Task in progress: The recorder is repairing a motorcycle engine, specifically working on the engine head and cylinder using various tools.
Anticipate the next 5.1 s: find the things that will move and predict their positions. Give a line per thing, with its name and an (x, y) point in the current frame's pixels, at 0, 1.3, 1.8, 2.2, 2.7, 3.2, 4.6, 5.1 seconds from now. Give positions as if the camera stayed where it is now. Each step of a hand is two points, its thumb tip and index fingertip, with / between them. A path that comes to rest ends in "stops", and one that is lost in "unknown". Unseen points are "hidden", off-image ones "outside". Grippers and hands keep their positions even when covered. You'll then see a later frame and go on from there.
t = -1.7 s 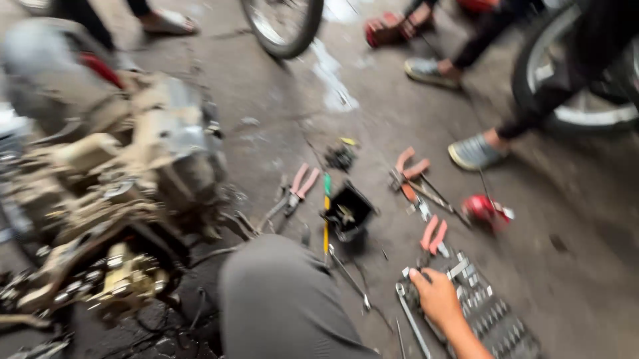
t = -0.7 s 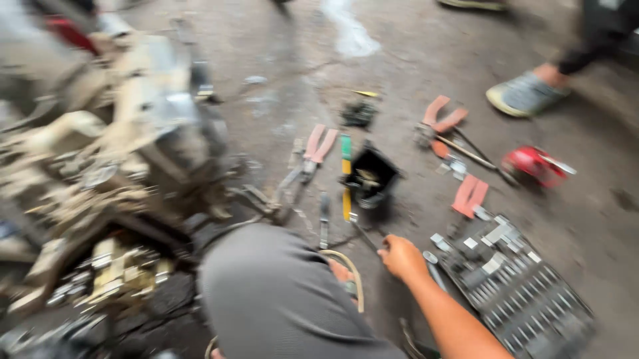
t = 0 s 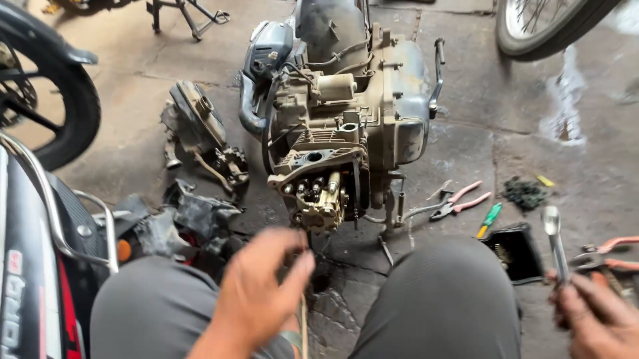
long steel ring spanner: (561, 264) (376, 199) (372, 208) (373, 194) (406, 194) (366, 170) (350, 176) (357, 162)
left hand: (313, 262)/(305, 243) (315, 187)/(309, 150) (347, 192)/(313, 172) (345, 177)/(315, 164) (344, 173)/(321, 158) (348, 162)/(321, 154) (339, 175)/(318, 165) (319, 174)/(307, 140)
right hand: (556, 292)/(548, 279) (536, 172)/(482, 209) (549, 197)/(480, 193) (510, 149)/(488, 199) (532, 213)/(477, 192) (537, 227)/(487, 214) (492, 125)/(453, 177) (480, 115)/(463, 164)

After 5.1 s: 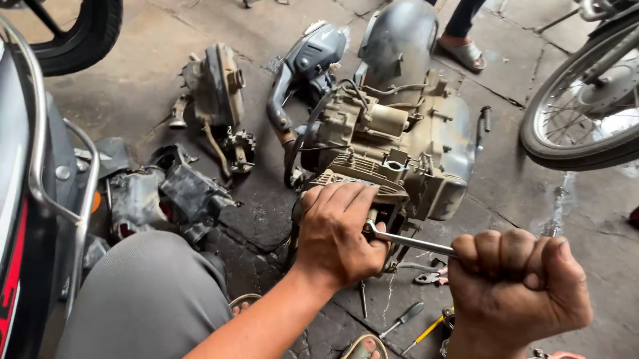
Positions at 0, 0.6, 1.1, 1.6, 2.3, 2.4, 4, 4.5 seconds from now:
long steel ring spanner: (444, 249) (444, 245) (446, 248) (436, 244) (453, 256) (452, 288) (367, 308) (363, 307)
left hand: (373, 227)/(370, 187) (368, 227)/(369, 185) (361, 223)/(364, 191) (355, 218)/(356, 187) (363, 247)/(351, 174) (348, 271)/(361, 178) (346, 271)/(356, 271) (326, 284)/(325, 286)
right hand: (574, 246)/(539, 283) (532, 240)/(536, 278) (532, 244)/(528, 279) (600, 335)/(547, 288) (528, 259)/(516, 250) (514, 290)/(505, 284) (365, 326)/(363, 331) unknown

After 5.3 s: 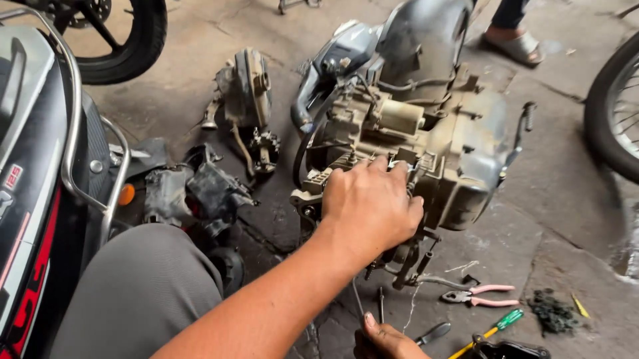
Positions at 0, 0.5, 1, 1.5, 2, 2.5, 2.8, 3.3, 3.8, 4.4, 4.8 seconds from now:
long steel ring spanner: (360, 309) (363, 303) (377, 311) (387, 343) (359, 269) (328, 214) (340, 201) (293, 172) (326, 143) (347, 153) (324, 154)
left hand: (411, 198)/(394, 172) (415, 200)/(401, 167) (422, 206)/(408, 170) (423, 224)/(389, 181) (272, 246)/(289, 189) (297, 233)/(292, 201) (295, 219)/(285, 206) (305, 233)/(301, 179) (321, 193)/(337, 176) (324, 194)/(340, 185) (319, 197)/(342, 188)
right hand: (366, 314)/(377, 343) (368, 307)/(380, 339) (388, 322)/outside (398, 351)/outside (379, 302)/(392, 283) (352, 193)/(373, 204) (378, 169)/(370, 163) (314, 76)/(303, 104) (396, 29)/(323, 83) (345, 26)/(306, 25) outside/(291, 15)

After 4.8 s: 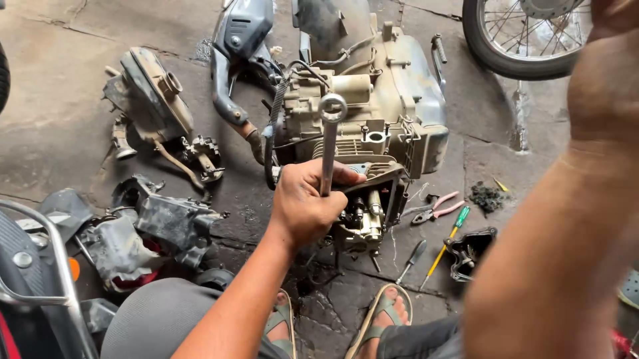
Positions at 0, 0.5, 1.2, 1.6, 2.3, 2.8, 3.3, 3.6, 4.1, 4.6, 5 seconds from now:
long steel ring spanner: (329, 152) (310, 154) (348, 193) (365, 202) (375, 154) (376, 159) (361, 152) (330, 144) (338, 124) (403, 198) (396, 197)
left hand: (338, 194)/(356, 179) (334, 195)/(354, 183) (347, 240)/(354, 174) (331, 227)/(344, 178) (356, 183)/(353, 163) (352, 183)/(355, 176) (350, 175)/(357, 162) (346, 177)/(357, 162) (354, 174)/(350, 181) (330, 220)/(340, 165) (325, 220)/(329, 169)
right hand: (364, 9)/(305, 28) (199, 26)/(217, 57) (359, 62)/(351, 121) (454, 107)/(428, 153) (619, 55)/(501, 43) (441, 49)/(425, 26) (559, 29)/(444, 52) (517, 43)/(459, 18) (392, 50)/(337, 106) (492, 89)/(457, 117) (504, 117)/(457, 161)

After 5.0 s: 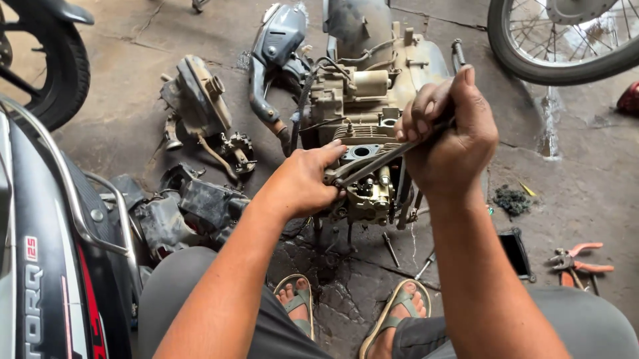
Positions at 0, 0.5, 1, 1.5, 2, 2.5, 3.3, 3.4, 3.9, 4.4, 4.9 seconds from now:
long steel ring spanner: (391, 156) (399, 142) (394, 151) (374, 138) (347, 126) (335, 115) (383, 166) (378, 161) (371, 159) (385, 157) (377, 156)
left hand: (335, 190)/(340, 145) (359, 165)/(358, 170) (358, 171)/(354, 170) (356, 161)/(353, 163) (345, 154)/(357, 149) (345, 157)/(343, 160) (323, 189)/(322, 150) (323, 192)/(322, 150) (328, 192)/(324, 149) (361, 172)/(350, 161) (358, 172)/(347, 147)
right hand: (482, 78)/(443, 120) (582, 125)/(484, 103) (624, 178)/(528, 139) (587, 111)/(496, 84) (510, 48)/(421, 46) (329, 83)/(322, 111) (463, 118)/(445, 139) (454, 108)/(439, 131) (433, 80)/(403, 94) (574, 133)/(479, 106) outside/(523, 99)

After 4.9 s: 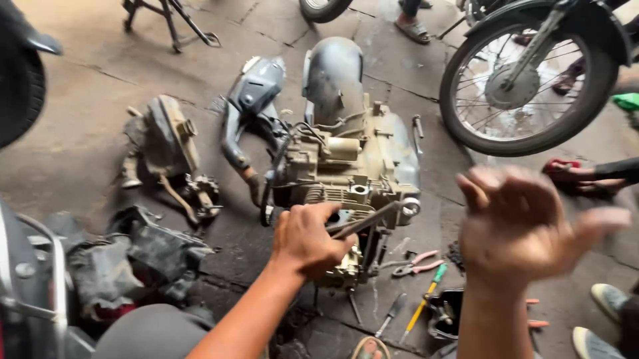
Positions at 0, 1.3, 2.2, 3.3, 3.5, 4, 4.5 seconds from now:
long steel ring spanner: (371, 218) (307, 195) (338, 214) (149, 224) (326, 211) (375, 223) (339, 251)
left hand: (353, 233)/(342, 205) (325, 202)/(326, 208) (326, 252)/(325, 212) (331, 248)/(332, 206) (330, 248)/(328, 201) (322, 247)/(327, 197) (318, 259)/(314, 222)
right hand: (615, 226)/(512, 192) (291, 97)/(257, 138) (388, 119)/(360, 159) (142, 230)/(155, 219) (346, 132)/(348, 162) (443, 174)/(422, 203) (361, 191)/(350, 218)

